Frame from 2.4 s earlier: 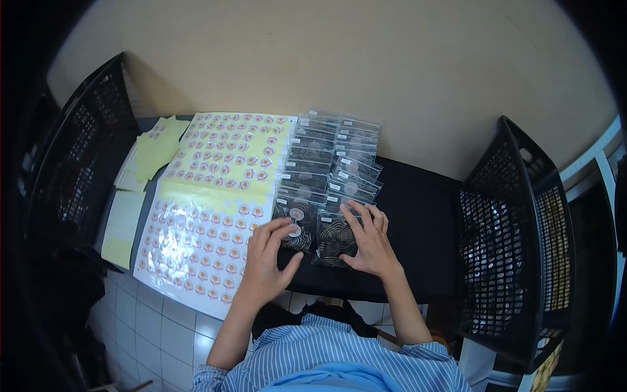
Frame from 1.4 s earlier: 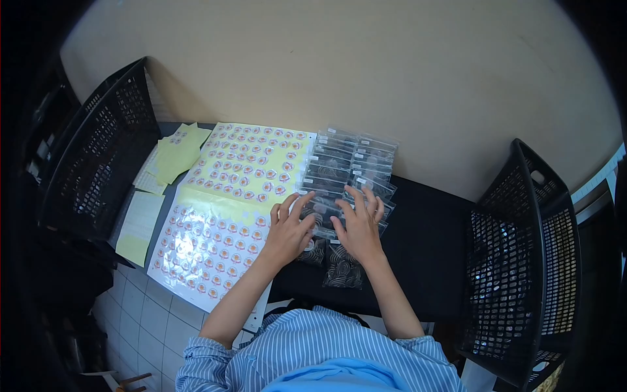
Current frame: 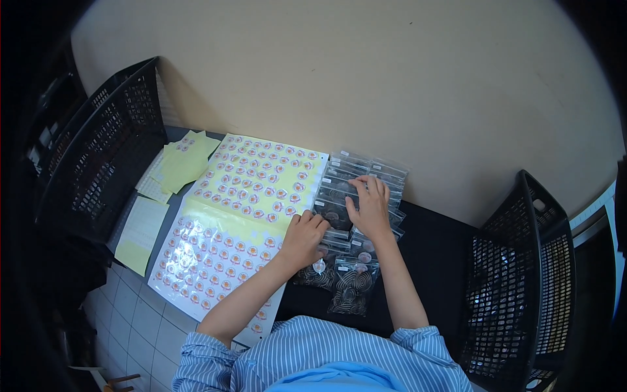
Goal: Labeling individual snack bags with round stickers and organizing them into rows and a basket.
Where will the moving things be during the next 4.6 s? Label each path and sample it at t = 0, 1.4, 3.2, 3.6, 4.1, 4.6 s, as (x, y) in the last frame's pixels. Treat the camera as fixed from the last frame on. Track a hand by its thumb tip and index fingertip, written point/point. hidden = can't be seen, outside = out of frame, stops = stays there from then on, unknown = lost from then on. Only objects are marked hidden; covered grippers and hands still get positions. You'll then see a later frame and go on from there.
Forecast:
left hand: (320, 252)/(327, 228) (322, 254)/(331, 209) (322, 250)/(331, 208) (321, 252)/(331, 209) (330, 264)/(349, 230) (346, 285)/(352, 271)
right hand: (349, 201)/(349, 188) (348, 217)/(346, 215) (343, 169)/(352, 160) (343, 171)/(353, 166) (363, 288)/(375, 255) (375, 275)/(389, 258)

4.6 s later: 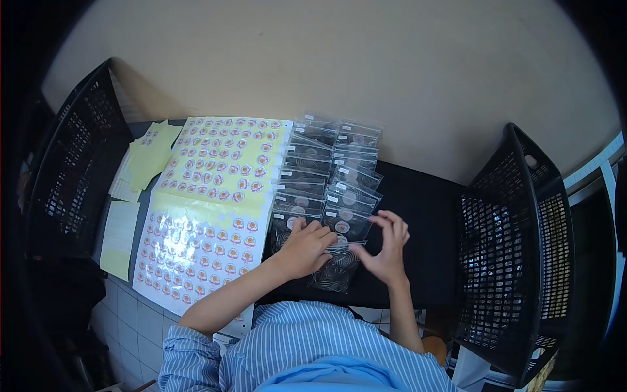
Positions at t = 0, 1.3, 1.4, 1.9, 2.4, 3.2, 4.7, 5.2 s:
clear bag of spiral snacks without round sticker: (335, 270) (337, 264) (337, 264) (337, 264) (337, 264) (337, 264) (337, 264) (343, 240)
left hand: (326, 260)/(331, 244) (331, 232)/(348, 215) (331, 230)/(349, 215) (334, 235)/(348, 206) (335, 238)/(348, 206) (337, 238)/(350, 205) (339, 237)/(350, 204) (335, 215)/(339, 201)
right hand: (356, 246)/(369, 227) (371, 213)/(366, 200) (375, 204)/(369, 193) (383, 186)/(371, 182) (381, 179)/(373, 171) (390, 169)/(384, 162) (388, 152)/(380, 150) (337, 270)/(377, 234)

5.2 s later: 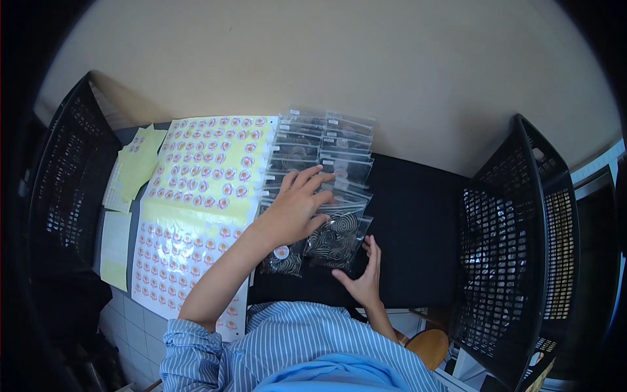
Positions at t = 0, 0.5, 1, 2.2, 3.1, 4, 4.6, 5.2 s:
clear bag of spiral snacks without round sticker: (338, 240) (344, 239) (351, 250) (150, 269) (157, 264) stops
clear bag of spiral snacks with round sticker: (343, 207) hidden hidden (347, 238) (342, 242) (508, 246) hidden (598, 269)
clear bag of spiral snacks with round sticker: (282, 257) (282, 257) (282, 257) (282, 257) (282, 257) (289, 251) (327, 250) (393, 256)
left hand: (325, 220)/(328, 205) (325, 216)/(327, 214) (344, 247)/(349, 221) (148, 277)/(138, 263) (307, 294)/(295, 274) (294, 263)/(278, 249) (322, 269)/(303, 238) (377, 279)/(368, 240)
right hand: (331, 273)/(372, 235) (333, 281)/(357, 249) (357, 280)/(364, 275) (339, 251)/(374, 235) (336, 252)/(353, 240) (492, 253)/(517, 242) unknown

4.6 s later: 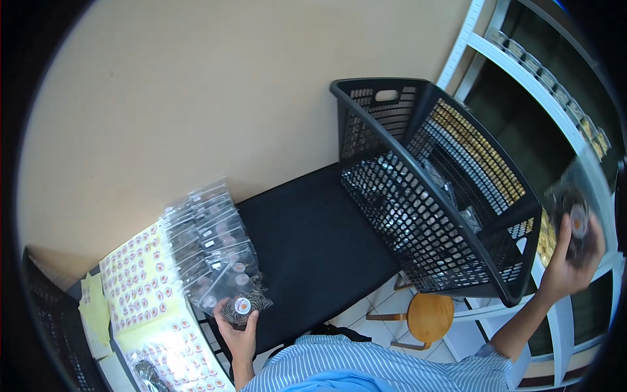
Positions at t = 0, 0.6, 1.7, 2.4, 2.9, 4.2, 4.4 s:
clear bag of spiral snacks with round sticker: (574, 211) (489, 141) (501, 129) (536, 130) (537, 132) (438, 177) (426, 187)
clear bag of spiral snacks with round sticker: (239, 299) (280, 275) (511, 135) (543, 142) (547, 145) (442, 182) (431, 192)
clear bag of spiral snacks with round sticker: (208, 297) (208, 297) (208, 297) (208, 297) (208, 297) (264, 278) (313, 283)
left hand: (255, 314)/(226, 300) (294, 297)/(266, 273) (198, 283)/(167, 269) (197, 291)/(179, 273) (189, 293)/(181, 287) (224, 259)/(223, 260) (291, 272)/(292, 268)
right hand: (563, 215)/(584, 210) (486, 157)/(497, 137) (523, 141)/(518, 136) (555, 154)/(550, 145) (565, 158)/(558, 146) (443, 182)/(446, 180) (421, 213)/(424, 208)

